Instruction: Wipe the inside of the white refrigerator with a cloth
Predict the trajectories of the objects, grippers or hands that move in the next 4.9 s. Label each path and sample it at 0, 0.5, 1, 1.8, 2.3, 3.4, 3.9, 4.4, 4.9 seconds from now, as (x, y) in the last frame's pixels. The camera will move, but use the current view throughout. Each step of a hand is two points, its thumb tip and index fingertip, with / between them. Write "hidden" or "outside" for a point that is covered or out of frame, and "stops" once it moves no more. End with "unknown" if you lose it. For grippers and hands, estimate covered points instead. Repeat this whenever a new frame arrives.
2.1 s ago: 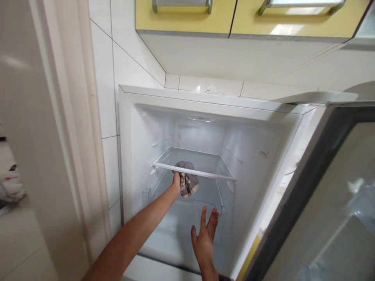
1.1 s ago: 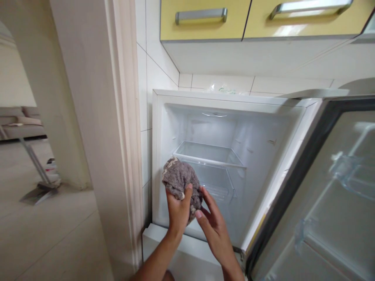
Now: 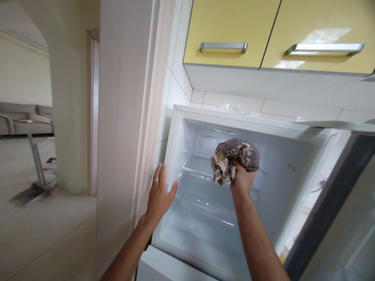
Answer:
gray-brown patterned cloth: (234, 159) (189, 138) (196, 136) (238, 147) (225, 155) (196, 164) (215, 166) (234, 168) (186, 174)
left hand: (174, 180)/(166, 165) (173, 172)/(162, 162) stops
right hand: (233, 158)/(239, 156) (185, 136)/(195, 133) (195, 136)/(199, 132) (238, 144)/(239, 141) (223, 151)/(229, 150) (189, 167)/(188, 161) unknown

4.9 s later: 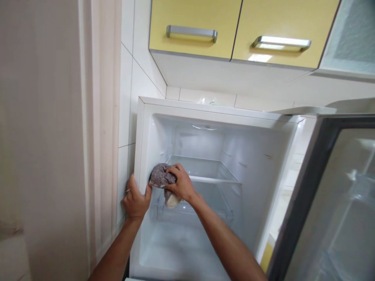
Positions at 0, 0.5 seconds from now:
gray-brown patterned cloth: (165, 182) (207, 221)
right hand: (165, 185)/(165, 175) (215, 216)/(216, 207)

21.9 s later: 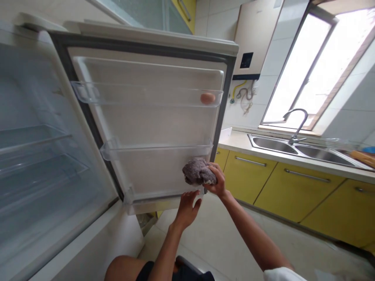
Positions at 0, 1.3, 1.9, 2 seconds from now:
gray-brown patterned cloth: (199, 173) (146, 198) (178, 196) (184, 195)
white refrigerator door: (154, 125) (178, 117) (175, 113) (173, 114)
left hand: (199, 200)/(201, 192) (203, 220)/(204, 208) (201, 216)/(202, 205) (200, 216)/(203, 206)
right hand: (202, 182)/(205, 168) (142, 207)/(140, 200) (181, 197)/(174, 196) (188, 195)/(181, 196)

